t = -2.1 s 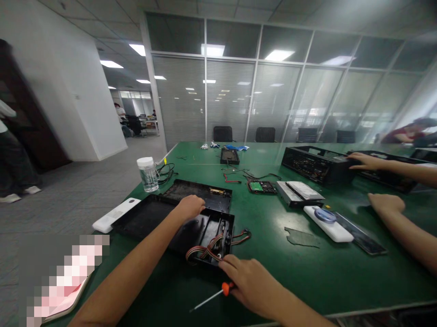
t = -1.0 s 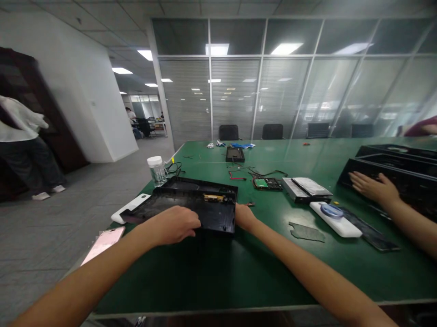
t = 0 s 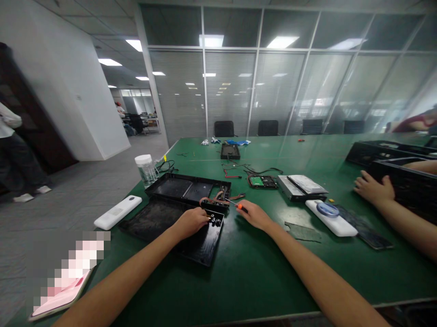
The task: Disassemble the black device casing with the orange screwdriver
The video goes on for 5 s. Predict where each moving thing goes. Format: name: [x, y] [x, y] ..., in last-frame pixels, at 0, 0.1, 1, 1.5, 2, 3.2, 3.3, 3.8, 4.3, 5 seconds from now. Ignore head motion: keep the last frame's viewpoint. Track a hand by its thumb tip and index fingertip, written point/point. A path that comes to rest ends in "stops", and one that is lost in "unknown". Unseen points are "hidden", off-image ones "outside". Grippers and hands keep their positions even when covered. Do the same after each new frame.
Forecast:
orange-handled screwdriver: [238, 206] [240, 206] [241, 204] [241, 201] [240, 196] [221, 201] [221, 203] [221, 208] [223, 206] [269, 182]
left hand: [208, 223]/[210, 223] [208, 222]/[209, 223] [219, 220]/[217, 222] [219, 224]/[220, 225] [217, 224]/[219, 225] [217, 225]/[221, 215] [217, 225]/[222, 214] [217, 225]/[221, 216] [217, 225]/[222, 213] [215, 231]/[225, 221]
right hand: [239, 211]/[237, 209] [239, 211]/[237, 209] [241, 208]/[239, 204] [241, 207]/[239, 203] [253, 194]/[253, 197] [217, 196]/[226, 199] [219, 193]/[228, 196] [220, 198]/[223, 196] [220, 195]/[230, 197] [274, 196]/[267, 192]

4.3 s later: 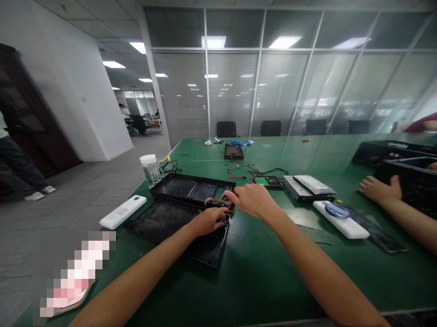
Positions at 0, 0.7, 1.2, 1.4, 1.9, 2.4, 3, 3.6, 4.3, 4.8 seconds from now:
orange-handled screwdriver: [230, 206] [277, 181] [215, 308] [238, 323] [230, 250] [243, 230] [255, 211] [255, 212] [244, 218] [245, 217]
black casing with ribbon cables: [193, 190] [193, 190] [192, 191] [192, 189] [191, 192] [185, 234] [184, 234] [181, 229] stops
black cover panel with small gold board: [179, 230] [179, 230] [181, 233] [198, 242] [198, 226] [201, 210] [204, 193] stops
left hand: [223, 226]/[228, 213] [222, 232]/[231, 221] [206, 202]/[210, 200] [200, 206]/[203, 205] [203, 211]/[204, 207] [188, 267]/[191, 264] [197, 217]/[201, 213] [203, 212]/[199, 210] [198, 210]/[199, 212] [203, 218]/[202, 218]
right hand: [228, 195]/[237, 197] [283, 196]/[275, 192] [220, 295]/[207, 268] [238, 301]/[228, 282] [239, 252]/[236, 250] unknown

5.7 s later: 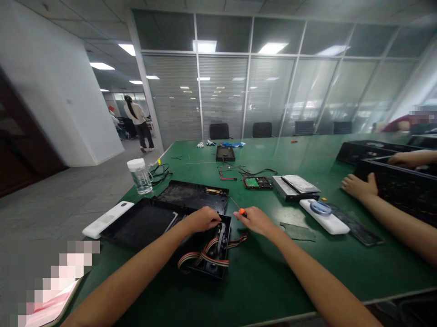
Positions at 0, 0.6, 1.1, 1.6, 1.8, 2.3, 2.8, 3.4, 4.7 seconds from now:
orange-handled screwdriver: [241, 211] [244, 208] [242, 205] [243, 190] [249, 213] [237, 214] [225, 214] [224, 211] [235, 236]
left hand: [219, 223]/[219, 226] [218, 225]/[219, 227] [217, 226]/[218, 228] [218, 225]/[220, 227] [218, 226]/[220, 226] [219, 225]/[223, 226] [218, 225]/[221, 228] [218, 226]/[222, 229] [198, 220]/[199, 216]
right hand: [235, 215]/[244, 223] [238, 210]/[245, 220] [240, 210]/[244, 214] [250, 200]/[251, 195] [256, 194]/[255, 196] [245, 205]/[246, 207] [223, 206]/[234, 205] [220, 197]/[231, 199] [226, 237]/[225, 241]

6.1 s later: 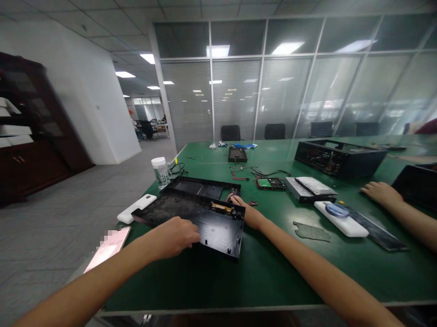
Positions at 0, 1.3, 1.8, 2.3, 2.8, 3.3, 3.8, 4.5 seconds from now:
orange-handled screwdriver: hidden [256, 209] [262, 203] [262, 201] [259, 197] [253, 208] [246, 211] [236, 203]
left hand: [191, 245]/[192, 247] [228, 221]/[227, 224] [230, 219]/[229, 221] [231, 219]/[230, 221] [229, 222]/[230, 224] [229, 221]/[233, 213] [228, 221]/[236, 208] [228, 221]/[236, 207]
right hand: [239, 213]/[229, 201] [254, 211]/[249, 206] [258, 203]/[256, 204] [259, 201]/[259, 206] [262, 205]/[264, 199] [266, 195]/[263, 200] [256, 203]/[254, 206] [238, 194]/[242, 194]

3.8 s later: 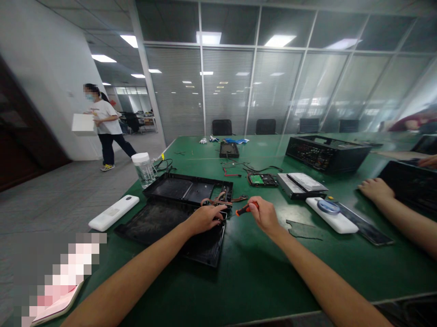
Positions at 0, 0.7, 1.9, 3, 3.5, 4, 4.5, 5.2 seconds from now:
orange-handled screwdriver: [239, 213] [228, 205] [230, 199] [231, 301] [233, 272] [247, 230] [257, 201] [255, 203]
black casing with ribbon cables: [188, 190] [188, 190] [188, 190] [187, 192] [186, 188] [184, 222] [175, 224] [172, 225]
black cover panel with small gold board: [173, 230] [173, 230] [173, 230] [190, 243] [195, 232] [197, 210] [198, 190] [198, 190]
left hand: [219, 223]/[228, 209] [220, 223]/[227, 208] [220, 221]/[227, 212] [193, 204]/[194, 198] [196, 206]/[200, 201] [177, 248]/[180, 244] [173, 248]/[176, 239] [193, 206]/[191, 209]
right hand: [250, 204]/[248, 206] [230, 195]/[235, 194] [233, 188]/[243, 197] [235, 295]/[232, 289] [240, 263]/[239, 263] unknown

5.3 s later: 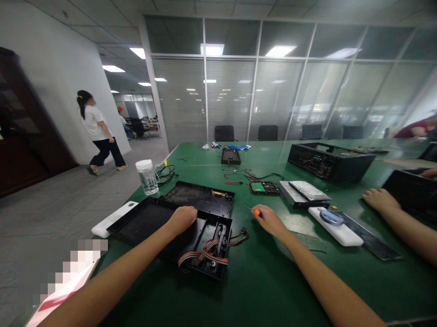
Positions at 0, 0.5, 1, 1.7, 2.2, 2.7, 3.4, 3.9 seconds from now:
orange-handled screwdriver: [255, 212] [256, 214] [255, 216] [254, 219] [244, 203] [238, 220] stops
left hand: [195, 215]/[193, 218] [196, 223]/[200, 217] [212, 219]/[213, 220] [223, 224]/[222, 228] [219, 225]/[222, 227] stops
right hand: [255, 215]/[251, 213] [251, 215]/[250, 218] [252, 216]/[250, 218] [252, 218]/[249, 219] [255, 205]/[253, 206] [250, 211]/[247, 217] [245, 210]/[245, 217] [246, 210]/[245, 217]

